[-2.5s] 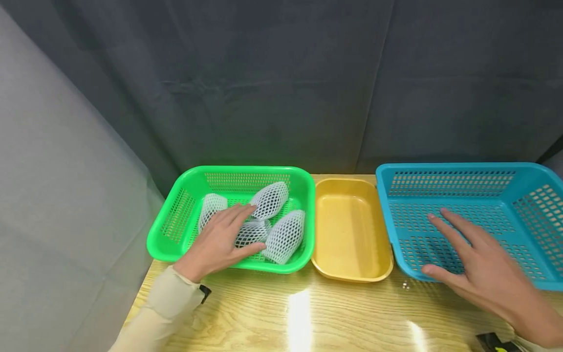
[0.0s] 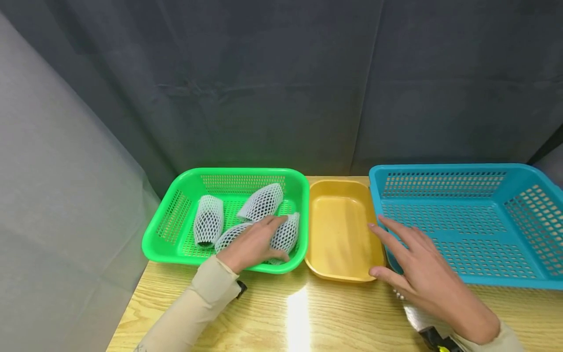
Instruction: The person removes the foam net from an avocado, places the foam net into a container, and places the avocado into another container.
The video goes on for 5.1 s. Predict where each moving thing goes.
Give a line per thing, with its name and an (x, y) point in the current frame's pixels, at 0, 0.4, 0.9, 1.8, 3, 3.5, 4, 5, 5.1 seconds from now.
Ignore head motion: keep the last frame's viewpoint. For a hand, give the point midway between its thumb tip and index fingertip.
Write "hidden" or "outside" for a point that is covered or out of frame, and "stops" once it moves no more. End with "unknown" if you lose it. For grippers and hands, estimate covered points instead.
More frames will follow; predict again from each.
dark green avocado: (283, 237) (284, 236) (284, 236) (283, 229) (286, 228) (296, 244) (309, 274) (325, 317) (326, 320)
white foam net: (286, 234) (287, 235) (287, 234) (286, 228) (289, 228) (300, 244) (314, 275) (329, 318) (330, 323)
left hand: (297, 235) (299, 235) (297, 232) (294, 225) (296, 223) (305, 239) (318, 268) (331, 313) (332, 316)
right hand: (376, 246) (377, 247) (378, 246) (380, 247) (374, 257) (370, 261) (360, 275) (353, 306) (356, 308)

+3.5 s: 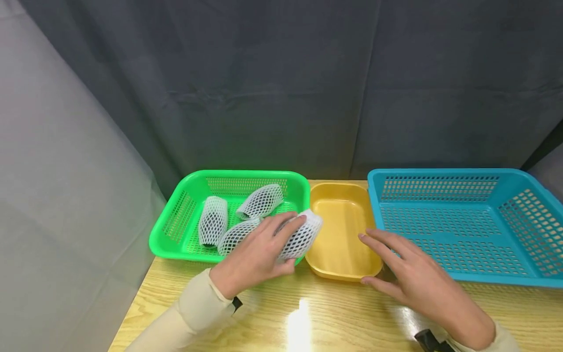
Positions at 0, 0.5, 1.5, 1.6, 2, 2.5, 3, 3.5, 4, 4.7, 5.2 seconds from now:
dark green avocado: (297, 239) (309, 267) (324, 309) (326, 312) stops
white foam net: (301, 236) (314, 264) (329, 308) (330, 312) stops
left hand: (306, 236) (318, 263) (330, 307) (331, 309) (334, 308) stops
right hand: (367, 257) (358, 269) (352, 301) (355, 303) (355, 304) (357, 304) (354, 304) (355, 305) (355, 305) (361, 297) (364, 292)

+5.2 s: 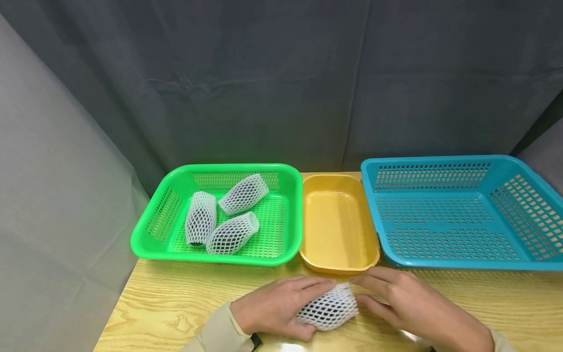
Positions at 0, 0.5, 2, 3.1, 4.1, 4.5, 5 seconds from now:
left hand: (331, 300) (332, 299) (315, 289) (321, 290) (324, 298) (322, 300) (323, 307)
right hand: (360, 288) (359, 288) (349, 299) (351, 301) (350, 300) (347, 300) (345, 304)

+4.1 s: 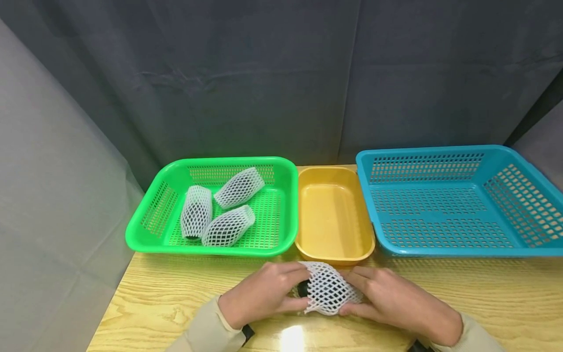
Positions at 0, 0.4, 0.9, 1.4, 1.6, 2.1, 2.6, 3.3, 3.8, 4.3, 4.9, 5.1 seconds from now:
dark green avocado: (322, 288) (320, 290) (318, 293) (319, 294) (319, 294) (319, 294) (318, 295) (315, 295) stops
left hand: (319, 288) (317, 290) (319, 297) (319, 297) (317, 297) (319, 299) (319, 298) (315, 298) (312, 298) (314, 298) (318, 300) (317, 302)

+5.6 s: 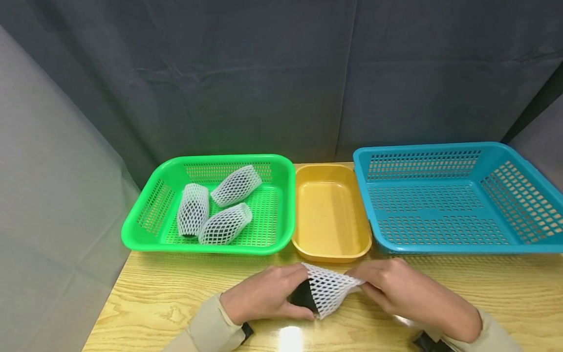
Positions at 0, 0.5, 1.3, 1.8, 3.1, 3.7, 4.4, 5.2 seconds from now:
white foam net: (331, 289) (338, 289) (346, 284) (350, 283) (346, 290) (354, 283) (354, 271) (335, 233)
right hand: (358, 280) (364, 276) (373, 265) (378, 268) (362, 279) (370, 270) (375, 261) (355, 226)

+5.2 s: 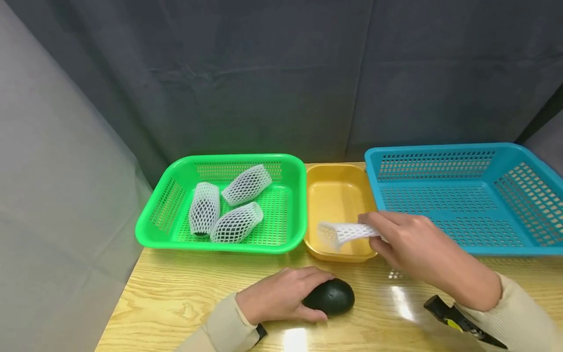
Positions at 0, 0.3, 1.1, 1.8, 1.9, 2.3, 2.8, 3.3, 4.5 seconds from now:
white foam net: (348, 233) (340, 216) (329, 180) (320, 172) (319, 172) (319, 171) (319, 175) (317, 184) (322, 195)
right hand: (369, 226) (365, 214) (352, 179) (347, 170) (345, 169) (342, 169) (344, 174) (343, 189) (341, 209)

